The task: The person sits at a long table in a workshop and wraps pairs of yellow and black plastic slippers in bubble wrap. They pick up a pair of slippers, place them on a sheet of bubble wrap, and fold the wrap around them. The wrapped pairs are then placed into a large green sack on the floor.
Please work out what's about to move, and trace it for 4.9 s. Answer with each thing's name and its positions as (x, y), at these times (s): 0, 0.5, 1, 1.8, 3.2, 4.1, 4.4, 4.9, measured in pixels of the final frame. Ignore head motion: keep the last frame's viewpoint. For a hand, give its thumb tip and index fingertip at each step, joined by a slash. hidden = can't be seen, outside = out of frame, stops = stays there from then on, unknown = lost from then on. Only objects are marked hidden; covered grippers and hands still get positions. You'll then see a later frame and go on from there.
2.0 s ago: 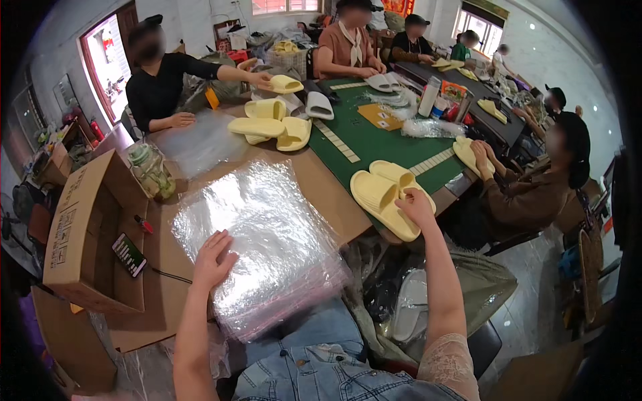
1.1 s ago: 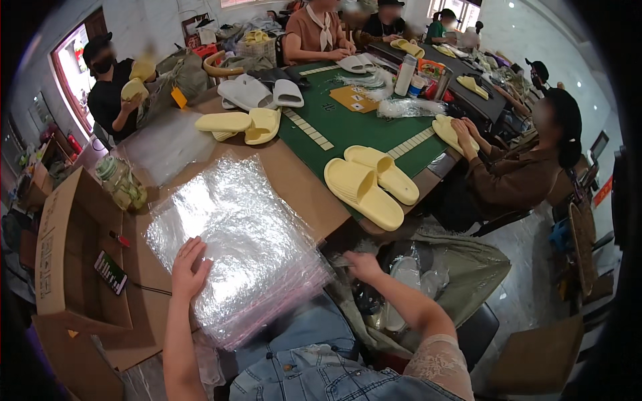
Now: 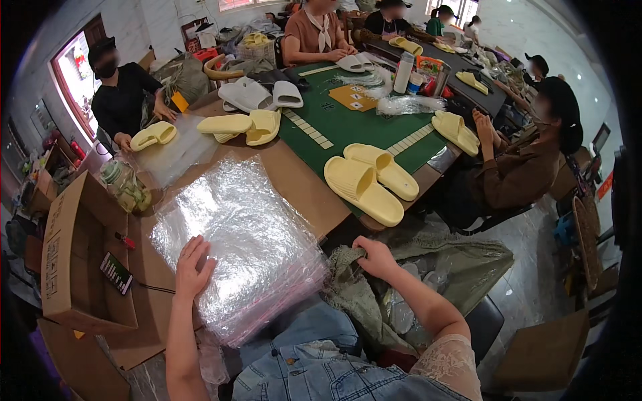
pair of yellow slippers: (371, 182) (371, 182) (369, 180) (218, 229) (224, 236) stops
large green woven sack: (413, 288) (420, 285) (417, 269) (417, 269) (429, 277) (390, 278) (381, 272) (394, 262)
left hand: (211, 262)/(206, 245) (345, 284)/(338, 242) (288, 253)/(274, 221) (250, 293)/(234, 266) (360, 260)/(370, 252) (329, 221)/(321, 221) (328, 204)/(320, 207) (340, 220)/(327, 214)
right hand: (357, 258)/(355, 245) (348, 262)/(347, 252) (375, 209)/(382, 193) (217, 242)/(214, 224) (425, 249)/(422, 241) (388, 221)/(386, 222) (400, 189)/(394, 186) (402, 219)/(406, 212)

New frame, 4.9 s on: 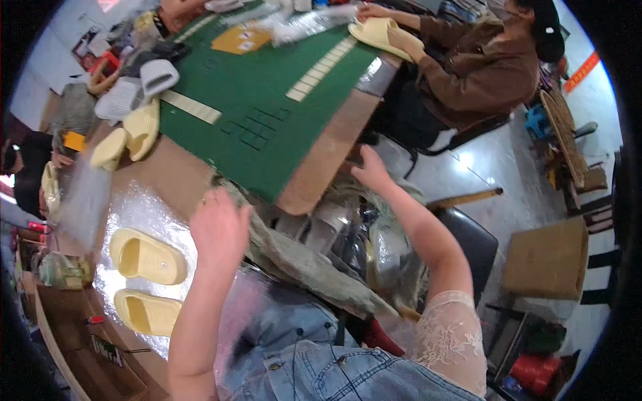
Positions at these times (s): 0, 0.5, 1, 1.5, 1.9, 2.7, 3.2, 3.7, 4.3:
large green woven sack: (336, 251) (342, 235) (371, 251) (393, 250) (378, 246) (363, 243) (364, 246) (368, 251) (382, 262)
left hand: (253, 211)/(235, 209) (354, 310)/(363, 304) (363, 341)/(368, 337) (379, 355)/(396, 348) (373, 353)/(392, 345) (364, 343)/(378, 333) (354, 342)/(370, 325) (363, 351)/(378, 335) (362, 356)/(370, 342)
right hand: (344, 163)/(347, 151) (413, 238)/(416, 219) (490, 196)/(486, 190) (524, 150)/(523, 148) (497, 173)/(496, 175) (489, 196)/(491, 200) (478, 199)/(502, 178) (431, 306)/(432, 295) (448, 340)/(453, 330)

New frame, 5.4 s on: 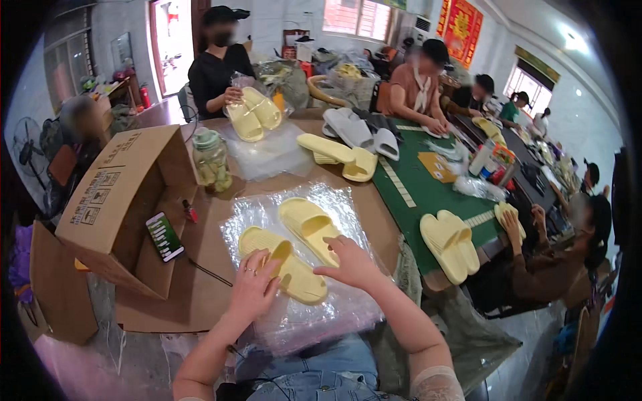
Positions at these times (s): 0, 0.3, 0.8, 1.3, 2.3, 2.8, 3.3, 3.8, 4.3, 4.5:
left hand: (278, 282)/(279, 263) (289, 292)/(294, 283) (286, 289)/(286, 277) (279, 288)/(277, 277) (278, 289)/(277, 278) (277, 285)/(278, 278) (344, 379)/(386, 399) (324, 381)/outside (162, 321)/(167, 318) (165, 317)/(165, 313)
right hand: (316, 270)/(327, 246) (290, 239)/(304, 237) (303, 235)/(313, 238) (293, 238)/(303, 237) (293, 238)/(303, 237) (296, 238)/(307, 237) (299, 238)/(309, 237) (299, 239)/(309, 236) (302, 237)/(313, 233) (302, 237)/(314, 232)

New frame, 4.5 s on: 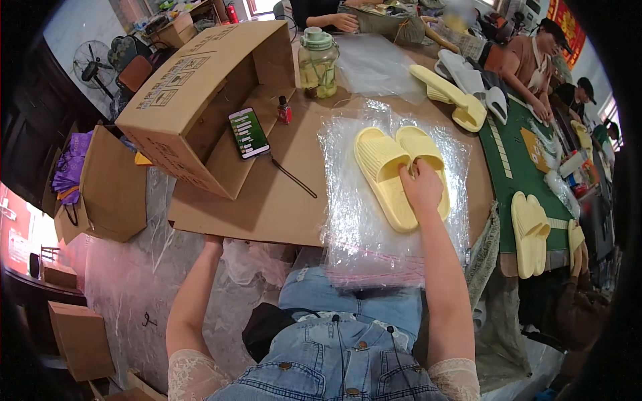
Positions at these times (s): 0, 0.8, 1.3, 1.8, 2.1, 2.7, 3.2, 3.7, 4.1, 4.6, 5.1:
pair of yellow slippers: (400, 175) (399, 175) (401, 175) (400, 175) (401, 176) (400, 174) (400, 174) (455, 158) (490, 239) (449, 295) (441, 291)
clear plastic bag: (392, 198) (392, 198) (392, 198) (392, 198) (392, 198) (392, 198) (392, 198) (392, 198) (397, 189) stops
left hand: (223, 220)/(224, 216) (421, 372)/outside (421, 379)/outside (414, 373)/outside (304, 276)/(312, 299) (245, 245)/(250, 239) (341, 286)/(352, 265) (382, 257)/(388, 222) (397, 227)/(389, 220) (404, 229)/(396, 217) (392, 223)/(394, 215)
right hand: (402, 167)/(414, 165) (399, 168)/(410, 170) (399, 166)/(409, 169) (399, 166)/(410, 168) (400, 167)/(410, 170) (399, 167)/(409, 169) (396, 168)/(408, 172) (467, 158)/(462, 158) (497, 235)/(496, 223) (450, 299)/(457, 297) (442, 294)/(450, 295)

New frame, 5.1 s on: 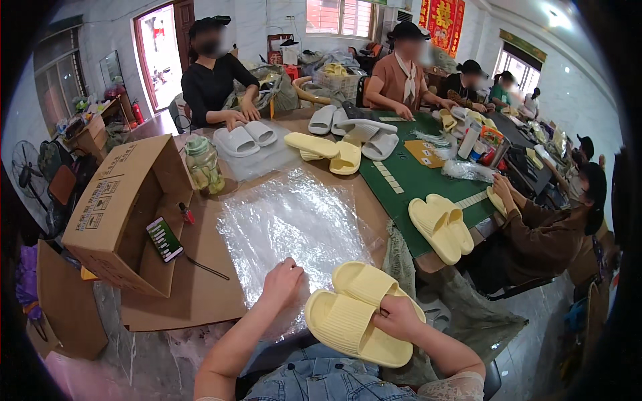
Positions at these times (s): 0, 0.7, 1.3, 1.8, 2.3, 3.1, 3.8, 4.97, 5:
pair of yellow slippers: (363, 314) (318, 273) (302, 251) (298, 246) (300, 239) (462, 333) (433, 309) stops
pair of yellow slippers: (440, 227) (440, 227) (440, 227) (440, 227) (440, 227) (440, 227) (412, 247) (362, 312) (363, 313)
clear plastic bag: (296, 246) (311, 262) (302, 266) (293, 260) (298, 258) (468, 336) (433, 310) stops
left hand: (302, 278)/(302, 271) (334, 299)/(338, 292) (262, 294)/(261, 295) (286, 295)/(285, 280) (289, 292)/(277, 263) (287, 289)/(288, 272) (295, 284)/(281, 254) (301, 277)/(304, 265) (301, 277)/(304, 264)
right hand: (369, 316)/(379, 313) (317, 274)/(327, 274) (322, 298)/(320, 283) (301, 249)/(317, 248) (303, 233)/(312, 236) (464, 325)/(471, 328) (414, 244)/(421, 236) (361, 311)/(369, 308) (359, 311)/(370, 309)

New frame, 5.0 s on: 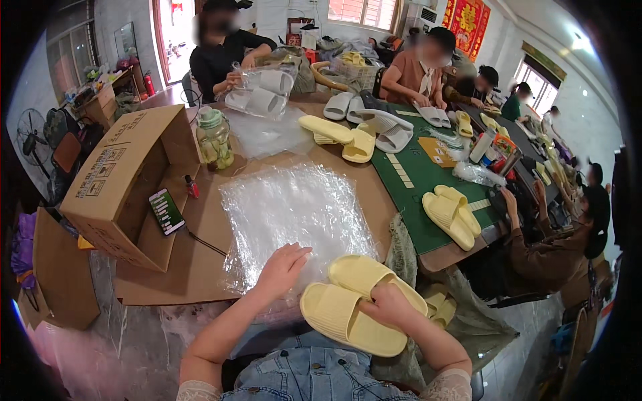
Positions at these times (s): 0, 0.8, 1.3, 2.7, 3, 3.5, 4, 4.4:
pair of yellow slippers: (362, 305) (326, 267) (307, 231) (388, 284) (459, 332) (431, 318) stops
pair of yellow slippers: (451, 215) (451, 215) (451, 215) (451, 215) (451, 215) (447, 211) (440, 223) (426, 227)
clear plastic bag: (298, 233) (304, 239) (302, 245) (395, 289) (467, 336) (431, 320) stops
left hand: (303, 261)/(308, 249) (326, 280)/(336, 261) (315, 306)/(325, 280) (285, 268)/(284, 251) (280, 266)/(275, 246) (272, 258)/(260, 235) (251, 238)/(249, 223) (268, 264)/(253, 230)
right hand: (359, 303)/(370, 301) (328, 265)/(336, 268) (307, 233)/(317, 229) (402, 275)/(403, 274) (469, 328)/(471, 330) (457, 226)/(466, 214) (448, 220)/(453, 221) (436, 231)/(443, 234)

